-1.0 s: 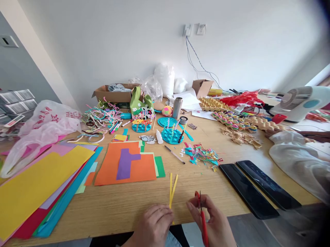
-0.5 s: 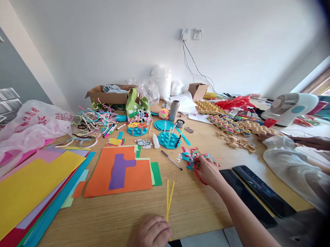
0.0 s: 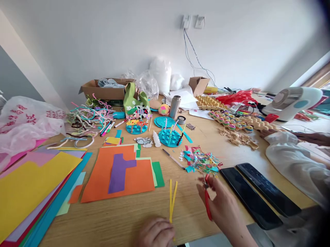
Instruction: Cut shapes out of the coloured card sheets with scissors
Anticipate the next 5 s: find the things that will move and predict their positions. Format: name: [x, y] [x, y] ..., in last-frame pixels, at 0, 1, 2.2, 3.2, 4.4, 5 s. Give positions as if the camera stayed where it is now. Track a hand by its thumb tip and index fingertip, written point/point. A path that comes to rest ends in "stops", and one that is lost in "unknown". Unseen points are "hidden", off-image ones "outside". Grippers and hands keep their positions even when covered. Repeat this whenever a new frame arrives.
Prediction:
red-handled scissors: [207, 198] [188, 188] [165, 163] [152, 173] [157, 170] [154, 169]
narrow yellow card strip: [174, 197] [172, 187] [138, 153] [139, 166] [139, 153] [131, 152]
narrow yellow card strip: [171, 198] [166, 206] [163, 200] stops
left hand: [169, 230]/[177, 234] [151, 228]/[167, 217] [132, 151]/[132, 151] [135, 154]/[141, 164] [134, 154]/[144, 156] [127, 149]/[130, 154]
right hand: [199, 184]/[201, 185] [171, 184]/[180, 183] [152, 160]/[157, 158] [155, 168]/[146, 171] [142, 168]/[151, 166] [142, 166]/[146, 169]

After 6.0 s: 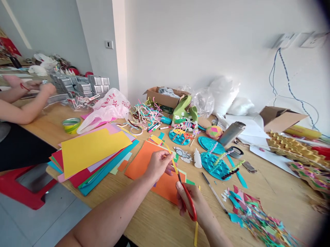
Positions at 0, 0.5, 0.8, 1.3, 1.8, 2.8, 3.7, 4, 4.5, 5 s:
left hand: [177, 152]/[174, 159] [177, 153]/[174, 159] [177, 155]/[174, 159] [178, 156]/[174, 160] [178, 156]/[175, 159] [176, 159]/[164, 139] [178, 162]/[178, 158] [179, 167]/[178, 155] stops
right hand: [172, 183]/[178, 200] [172, 182]/[176, 201] [175, 180]/[176, 200] [174, 180]/[176, 200] [176, 179]/[176, 198] [172, 182]/[178, 197] [176, 177]/[176, 196] [176, 178]/[178, 196] stops

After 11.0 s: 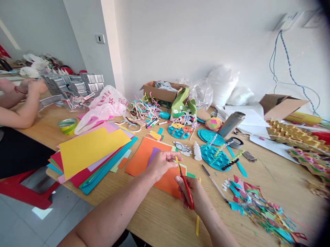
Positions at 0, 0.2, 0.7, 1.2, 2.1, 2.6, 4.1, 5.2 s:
red-handled scissors: [186, 187] [186, 187] [186, 187] [186, 186] [186, 186] [193, 182] [196, 179] [196, 180]
left hand: [181, 166]/[183, 154] [181, 165]/[182, 154] [181, 166]/[183, 154] [181, 166]/[183, 154] [180, 166]/[183, 155] [181, 163]/[182, 153] [179, 157]/[179, 146] [181, 164]/[185, 153]
right hand: [173, 175]/[179, 190] [172, 175]/[179, 189] [172, 175]/[179, 190] [173, 175]/[179, 190] [172, 175]/[179, 190] [182, 169]/[184, 183] [181, 173]/[182, 175] [185, 175]/[185, 176]

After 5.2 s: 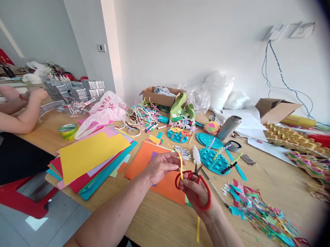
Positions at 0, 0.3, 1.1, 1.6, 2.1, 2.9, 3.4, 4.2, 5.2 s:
red-handled scissors: [195, 184] [194, 183] [195, 183] [195, 183] [202, 181] [187, 193] [186, 193] [197, 181] [187, 192]
narrow yellow card strip: [181, 162] [177, 163] [178, 162] [179, 164] [175, 163] stops
left hand: [179, 168]/[183, 157] [181, 167]/[180, 160] [180, 159]/[179, 155] [182, 165]/[181, 156] [177, 162]/[177, 154] [175, 163]/[175, 152] [175, 165]/[176, 152] [178, 169]/[180, 156] [176, 166]/[177, 153]
right hand: [184, 179]/[184, 180] [184, 178]/[183, 181] [180, 177]/[183, 179] [180, 177]/[183, 180] [204, 164]/[192, 176] [173, 180]/[177, 199] [171, 181]/[177, 197] [183, 174]/[186, 179] [175, 178]/[177, 197]

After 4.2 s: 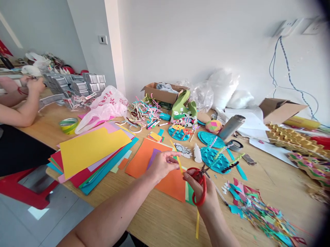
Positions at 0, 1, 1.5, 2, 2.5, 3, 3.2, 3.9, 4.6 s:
red-handled scissors: [199, 180] [188, 190] stops
right hand: [184, 172]/[187, 176] [177, 176]/[178, 195] [175, 176]/[177, 196] [172, 178]/[177, 196] stops

